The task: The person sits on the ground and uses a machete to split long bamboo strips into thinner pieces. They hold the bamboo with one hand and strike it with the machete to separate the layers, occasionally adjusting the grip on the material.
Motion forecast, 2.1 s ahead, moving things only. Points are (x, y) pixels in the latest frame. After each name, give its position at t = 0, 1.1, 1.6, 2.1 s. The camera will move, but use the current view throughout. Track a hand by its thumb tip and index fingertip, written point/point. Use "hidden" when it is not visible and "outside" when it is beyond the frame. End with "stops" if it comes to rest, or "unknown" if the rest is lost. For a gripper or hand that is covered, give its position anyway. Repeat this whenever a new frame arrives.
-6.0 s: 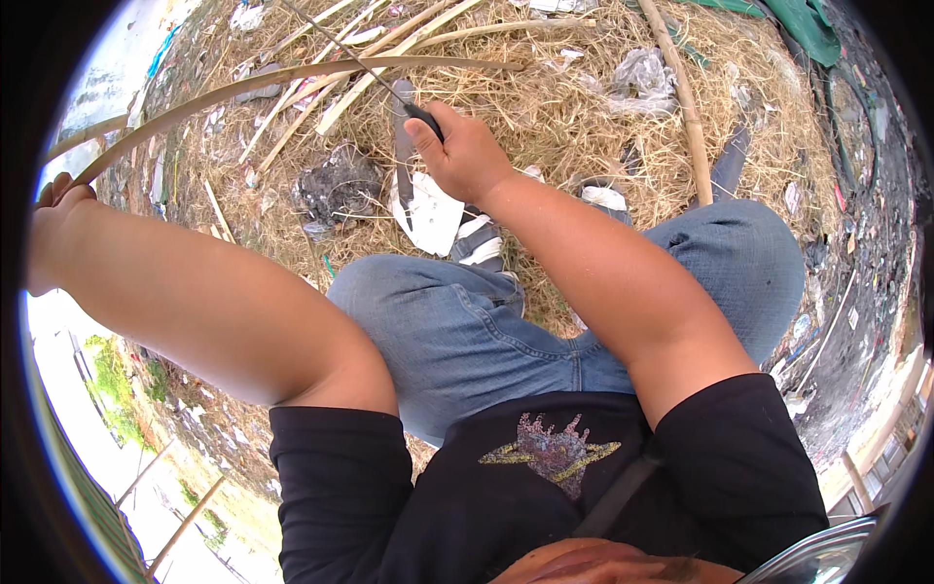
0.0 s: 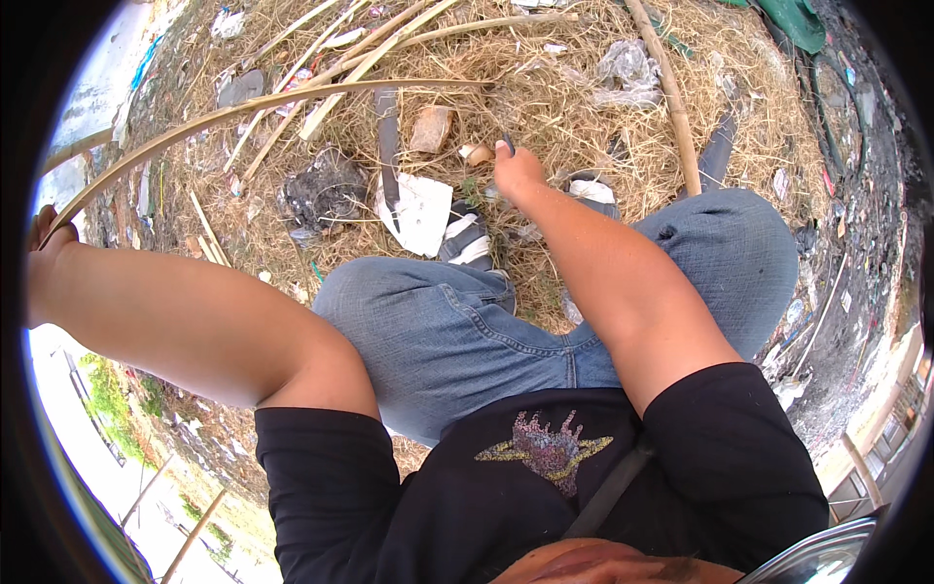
black-handled machete: (496, 123) (407, 28) outside (317, 47)
right hand: (496, 144)/(506, 165) (449, 57)/(473, 102) (472, 33)/(475, 68) (350, 127)/(360, 136)

